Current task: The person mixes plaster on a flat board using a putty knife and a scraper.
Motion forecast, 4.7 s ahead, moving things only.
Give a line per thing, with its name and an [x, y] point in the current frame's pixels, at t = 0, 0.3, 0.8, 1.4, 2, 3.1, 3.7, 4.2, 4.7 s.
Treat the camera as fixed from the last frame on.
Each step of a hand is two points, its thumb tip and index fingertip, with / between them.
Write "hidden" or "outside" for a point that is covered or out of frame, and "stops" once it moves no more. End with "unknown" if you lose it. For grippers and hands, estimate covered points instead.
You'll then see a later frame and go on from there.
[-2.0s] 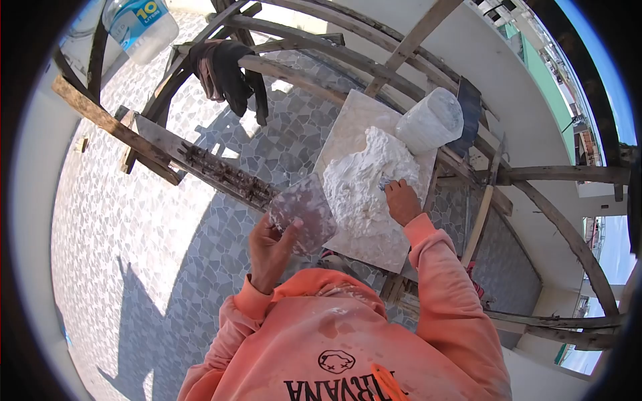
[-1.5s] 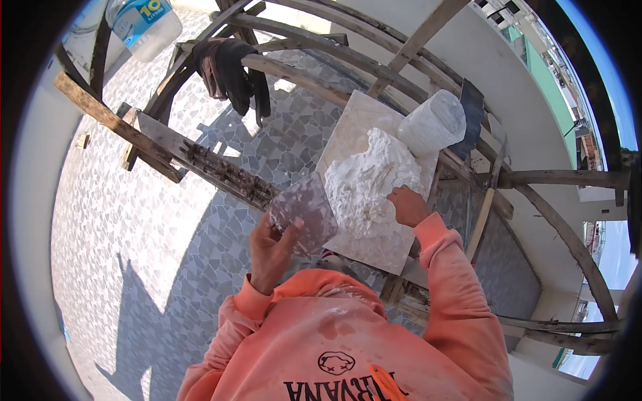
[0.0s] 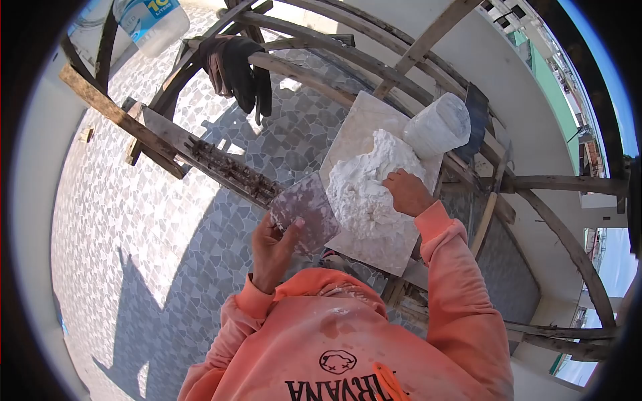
wide rectangular metal scraper: [306, 212] [304, 211] [313, 211] [329, 213] [338, 215] [337, 217] [339, 218] [338, 221] [347, 221]
small shiny putty knife: [386, 182] [385, 195] [391, 195] [423, 208] [424, 207] [424, 203] [410, 216] [425, 214] [403, 224]
left hand: [300, 223]/[296, 208] [299, 223]/[295, 208] [307, 220]/[304, 206] [321, 222]/[317, 208] [330, 225]/[326, 213] [330, 225]/[326, 215] [332, 227]/[328, 215] [330, 230]/[326, 215] [339, 230]/[336, 216]
right hand: [393, 195]/[388, 188] [394, 207]/[387, 200] [399, 211]/[395, 201] [425, 224]/[422, 210] [424, 223]/[420, 214] [429, 219]/[424, 205] [420, 229]/[415, 217] [426, 230]/[425, 216] [406, 239]/[402, 226]

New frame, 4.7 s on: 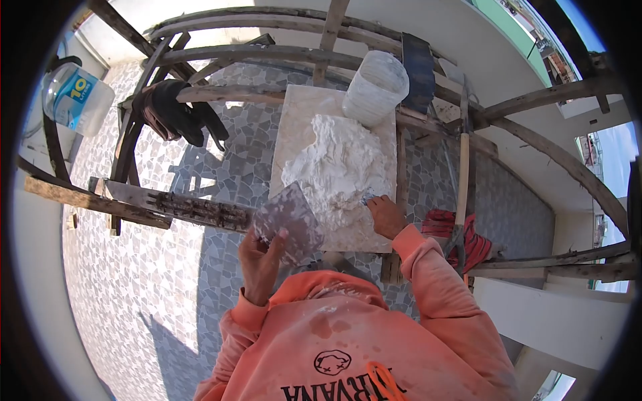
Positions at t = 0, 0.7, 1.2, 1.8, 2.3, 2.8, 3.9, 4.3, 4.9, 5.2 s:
small shiny putty knife: [369, 199] [379, 177] [378, 181] [388, 172] [375, 178] [380, 174] [375, 168] [378, 162] [377, 176] [374, 178]
right hand: [377, 213]/[369, 202] [388, 192]/[379, 182] [388, 194]/[379, 183] [394, 185]/[390, 177] [384, 193]/[377, 183] [387, 186]/[382, 177] [385, 178]/[374, 172] [390, 177]/[384, 168] [389, 186]/[382, 178] [386, 190]/[377, 181]

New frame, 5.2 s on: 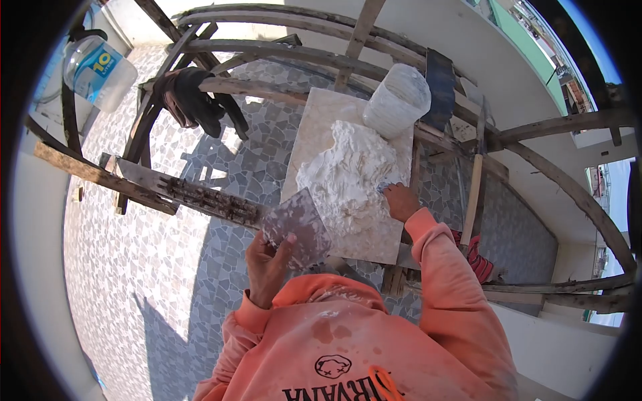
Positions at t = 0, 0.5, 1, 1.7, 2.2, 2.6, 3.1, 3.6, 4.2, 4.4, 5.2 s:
wide rectangular metal scraper: [297, 228] [294, 228] [295, 230] [293, 231] [291, 225] [375, 195] [387, 189] [368, 194] [373, 213] [374, 216] [346, 182]
small shiny putty knife: [384, 188] [387, 173] [371, 179] [370, 172] [380, 188] [387, 209] [394, 210] [437, 214] [394, 208] [377, 193] [421, 194]
left hand: [291, 236]/[287, 225] [289, 238]/[285, 226] [288, 241]/[285, 229] [287, 241]/[284, 229] [287, 229]/[283, 222] [372, 205]/[363, 197] [381, 200]/[376, 193] [354, 205]/[368, 199] [346, 215]/[368, 211] [346, 220]/[367, 215] [341, 181]/[331, 178]
right hand: [394, 201]/[387, 191] [398, 188]/[387, 178] [382, 193]/[376, 184] [382, 191]/[374, 184] [388, 199]/[379, 189] [391, 202]/[391, 209] [399, 216]/[399, 220] [452, 229]/[451, 220] [417, 221]/[409, 211] [399, 203]/[390, 193] [434, 194]/[436, 190]

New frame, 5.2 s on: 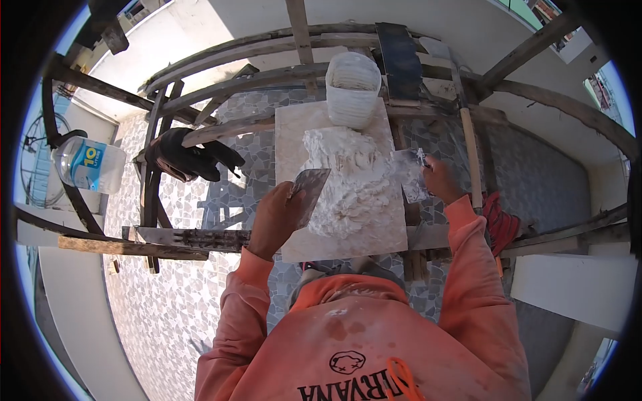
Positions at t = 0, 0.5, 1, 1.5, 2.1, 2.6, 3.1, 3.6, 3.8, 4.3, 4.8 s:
wide rectangular metal scraper: [308, 194] [297, 225] [289, 230] [337, 200] [316, 205] [304, 214] [315, 203] [304, 209] [308, 213] [318, 204] [297, 212]
small shiny putty knife: [409, 172] [409, 164] [391, 184] [357, 201] [398, 185] [355, 185] [326, 207] [399, 215] [370, 218] [335, 209] [403, 190]
left hand: [301, 195]/[293, 196] [289, 224]/[282, 230] [281, 229]/[273, 236] [333, 194]/[325, 198] [313, 198]/[306, 200] [298, 206]/[292, 214] [314, 196]/[309, 202] [298, 201]/[291, 207] [302, 206]/[296, 210] [319, 200]/[312, 202] [292, 206]/[284, 210]
right hand: [422, 168]/[425, 162] [415, 154]/[418, 146] [393, 175]/[394, 171] [362, 198]/[367, 197] [403, 177]/[406, 171] [356, 181]/[357, 178] [334, 209]/[338, 206] [407, 208]/[412, 208] [377, 211]/[381, 212] [340, 205]/[346, 205] [411, 184]/[413, 180]

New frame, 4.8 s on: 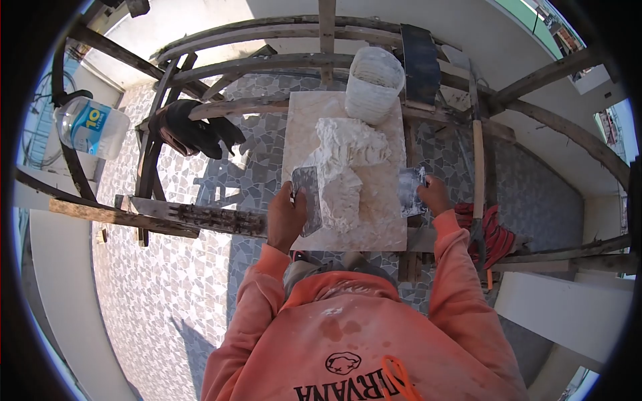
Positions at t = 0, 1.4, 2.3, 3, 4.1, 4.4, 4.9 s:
wide rectangular metal scraper: [307, 198] [303, 233] [291, 227] [295, 220] stops
small shiny putty knife: [411, 190] [382, 160] [378, 155] [377, 198] [385, 161] [385, 165] [371, 182]
left hand: [303, 191]/[294, 195] [292, 229]/[286, 229] [281, 222]/[276, 220] [285, 216]/[283, 227] [290, 216]/[288, 223] [288, 216]/[287, 222] [286, 216]/[284, 219]
right hand: [419, 186]/[422, 182] [392, 170]/[385, 162] [394, 166]/[383, 157] [387, 207]/[383, 199] [395, 178]/[391, 168] [395, 178]/[390, 168] [383, 192]/[377, 185]

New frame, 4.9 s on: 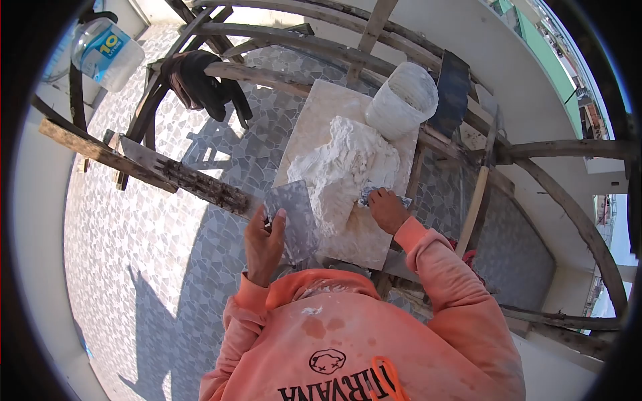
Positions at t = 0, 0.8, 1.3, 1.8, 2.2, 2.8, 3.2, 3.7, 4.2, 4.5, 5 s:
wide rectangular metal scraper: [293, 220] [289, 226] [289, 226] [289, 228] [289, 230] [286, 229] [283, 228] [290, 227] [290, 229] stops
small shiny putty knife: [370, 195] [367, 173] [357, 186] [364, 167] [349, 174] [340, 171] [359, 185] [370, 172] [354, 166] [356, 162] [362, 179]
left hand: [281, 211]/[278, 212] [279, 218]/[274, 226] [280, 220]/[273, 227] [280, 220]/[273, 228] [279, 221]/[272, 230] [276, 222]/[272, 224] [273, 221]/[271, 215] [281, 219]/[275, 227] [281, 222]/[276, 229] [280, 222]/[276, 227] [278, 223]/[272, 231]
right hand: [378, 209]/[375, 201] [376, 186]/[373, 179] [368, 197]/[362, 190] [376, 181]/[371, 175] [361, 188]/[357, 182] [354, 180]/[350, 176] [371, 196]/[365, 190] [386, 185]/[378, 175] [368, 183]/[363, 174] [370, 176]/[365, 169] [377, 186]/[374, 180]

